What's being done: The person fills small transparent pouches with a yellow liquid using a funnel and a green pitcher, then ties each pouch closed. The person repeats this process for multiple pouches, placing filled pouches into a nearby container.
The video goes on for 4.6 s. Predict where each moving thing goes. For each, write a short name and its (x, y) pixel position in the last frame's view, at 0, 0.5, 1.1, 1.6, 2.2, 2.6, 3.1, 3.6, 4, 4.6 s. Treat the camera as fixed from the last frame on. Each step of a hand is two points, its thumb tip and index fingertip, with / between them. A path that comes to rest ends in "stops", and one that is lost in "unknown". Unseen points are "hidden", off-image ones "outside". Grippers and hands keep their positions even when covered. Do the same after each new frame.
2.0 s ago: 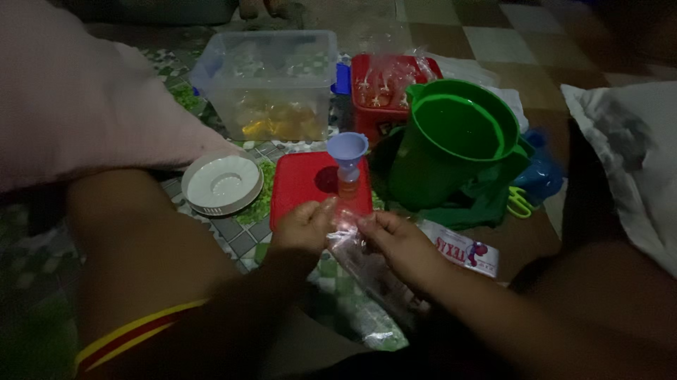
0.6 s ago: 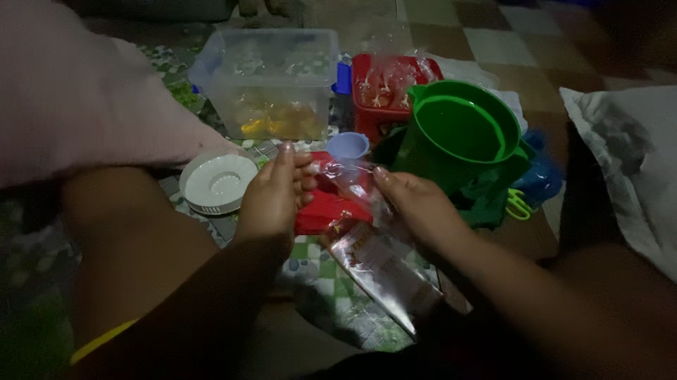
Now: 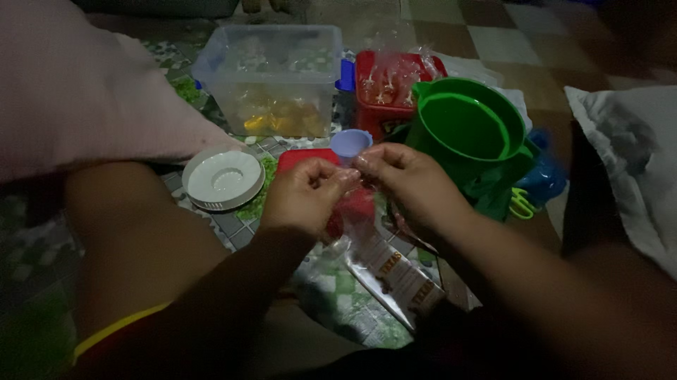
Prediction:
left hand: (348, 177)/(342, 187) (333, 175)/(342, 179) (343, 171)/(326, 173) (335, 175)/(351, 189) (328, 170)/(350, 175) (338, 175)/(343, 170) (343, 177)/(352, 173) (341, 183)/(324, 153) (334, 168)/(342, 198) (336, 182)/(344, 190)
right hand: (367, 158)/(359, 160) (365, 168)/(356, 176) (372, 166)/(365, 169) (351, 179)/(341, 194) (340, 188)/(332, 197) (370, 176)/(365, 177) (369, 181)/(370, 181) (370, 176)/(369, 176) (357, 189)/(364, 190) (365, 184)/(355, 189)

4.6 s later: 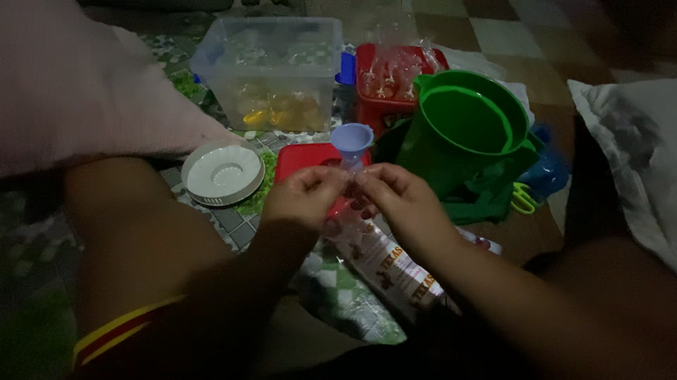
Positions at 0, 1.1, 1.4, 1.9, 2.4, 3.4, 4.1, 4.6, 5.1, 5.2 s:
left hand: (336, 178)/(344, 186) (345, 184)/(352, 191) (347, 185)/(350, 195) (342, 176)/(348, 189) (343, 186)/(344, 195) (343, 181)/(349, 190) (355, 182)/(348, 183) (330, 183)/(326, 173) (331, 188)/(319, 169) (334, 192)/(332, 184)
right hand: (365, 180)/(355, 186) (378, 175)/(371, 179) (375, 181)/(368, 179) (374, 180)/(374, 181) (381, 175)/(379, 176) (366, 183)/(363, 191) (368, 184)/(364, 186) (384, 162)/(381, 167) (370, 175)/(369, 164) (370, 176)/(371, 164)

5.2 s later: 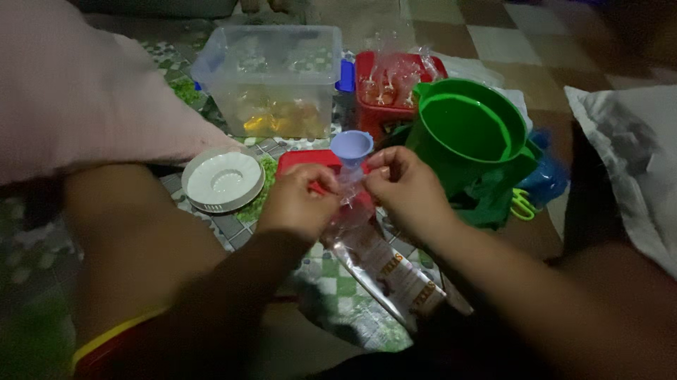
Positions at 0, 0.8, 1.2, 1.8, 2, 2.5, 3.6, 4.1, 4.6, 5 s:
small clear plastic pouch: (350, 206) (345, 194) (341, 199) (324, 203) (322, 200) (322, 205) (335, 203) stops
small light blue funnel: (351, 147) (350, 141) (341, 117) (344, 144) (350, 139) (339, 150) (340, 147) (343, 155) (345, 136) (346, 145)
left hand: (334, 197)/(332, 189) (327, 177)/(324, 161) (334, 177)/(324, 168) (320, 166)/(320, 151) (324, 171)/(323, 147) (337, 180)/(333, 183) (337, 189)/(344, 196) (327, 181)/(340, 192) (334, 183)/(346, 191) (339, 188)/(341, 201)
right hand: (370, 180)/(371, 169) (365, 160)/(363, 150) (369, 112)/(375, 105) (365, 160)/(367, 150) (372, 148)/(373, 149) (364, 160)/(365, 154) (372, 157)/(365, 140) (382, 171)/(364, 142) (377, 146)/(360, 132) (381, 159)/(365, 137)

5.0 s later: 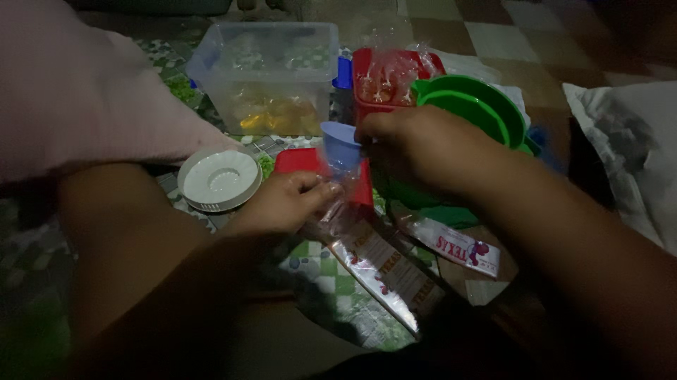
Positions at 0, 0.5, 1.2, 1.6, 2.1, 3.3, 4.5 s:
small clear plastic pouch: (336, 203) (340, 196) (340, 197) (337, 197) (339, 201) (292, 165) (306, 179)
small light blue funnel: (342, 145) (343, 150) (341, 155) (342, 153) (341, 149) (275, 121) (294, 130)
small clear plastic bottle: (349, 178) (349, 178) (349, 178) (349, 178) (349, 178) (349, 178) (363, 129)
left hand: (336, 188)/(338, 201) (337, 181)/(347, 189) (334, 186)/(342, 193) (337, 180)/(349, 186) (340, 186)/(348, 194) (282, 149)/(298, 158) (301, 165)/(309, 165)
right hand: (378, 158)/(361, 136) (380, 161)/(360, 135) (383, 168)/(361, 139) (382, 167)/(362, 139) (375, 152)/(348, 131) (365, 205)/(358, 191) (355, 141)/(363, 134)

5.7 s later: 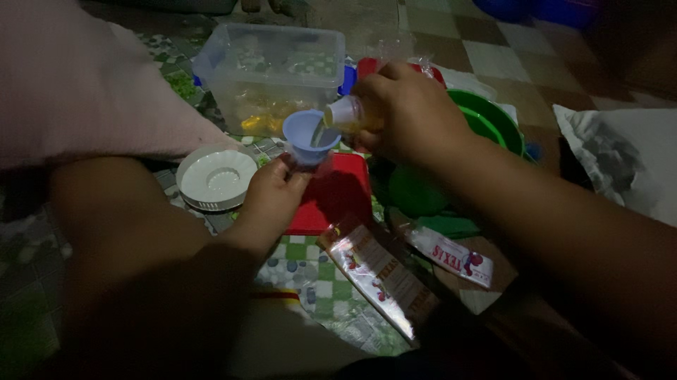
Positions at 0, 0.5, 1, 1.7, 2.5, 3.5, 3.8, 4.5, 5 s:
small clear plastic pouch: (315, 179) (314, 181) (315, 181) (310, 184) (308, 180) (310, 185) (310, 187) stops
small light blue funnel: (310, 134) (310, 133) (311, 134) (302, 132) (296, 129) (298, 131) (302, 135) stops
small clear plastic bottle: (353, 114) (353, 109) (350, 108) (347, 106) (355, 179) stops
left hand: (310, 168)/(316, 164) (309, 172)/(319, 165) (310, 171)/(315, 167) (304, 167)/(315, 164) (302, 166)/(309, 162) (304, 165)/(316, 164) (306, 171)/(315, 173) (306, 172)/(302, 186) (303, 175)/(302, 186)
right hand: (359, 144)/(356, 88) (366, 139)/(355, 82) (370, 130)/(354, 81) (342, 138)/(354, 99) (348, 186)/(354, 171) (364, 202)/(371, 215) (364, 201)/(371, 217) (368, 233)/(372, 236) (371, 226)/(373, 232)

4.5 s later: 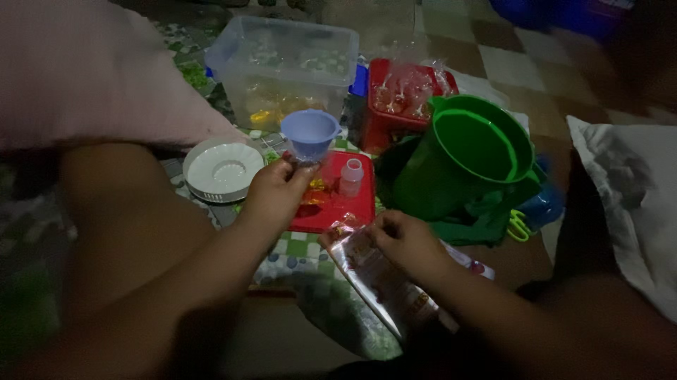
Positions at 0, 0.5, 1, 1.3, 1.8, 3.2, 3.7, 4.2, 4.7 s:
small clear plastic pouch: (314, 187) (313, 186) (333, 181) (328, 186) (326, 186) (325, 185) (323, 186) stops
small light blue funnel: (310, 133) (309, 132) (330, 129) (324, 133) (321, 137) (317, 131) (315, 132) (309, 131) (307, 131)
green plastic pitcher: (465, 157) (465, 157) (465, 157) (465, 157) (465, 157) (465, 157) (478, 155) (451, 139) (442, 148)
left hand: (313, 168)/(309, 181) (310, 171)/(308, 182) (332, 164)/(338, 168) (321, 171)/(325, 177) (322, 171)/(329, 173) (321, 166)/(325, 169) (320, 167)/(325, 168) (316, 164)/(322, 167) (314, 167)/(313, 177)
right hand: (372, 231)/(376, 235) (375, 225)/(377, 231) (399, 205)/(402, 207) (388, 205)/(390, 195) (389, 211)/(400, 216) (566, 160)/(548, 160) (550, 157)/(541, 147) (524, 100)/(518, 92) (476, 76)/(475, 97)

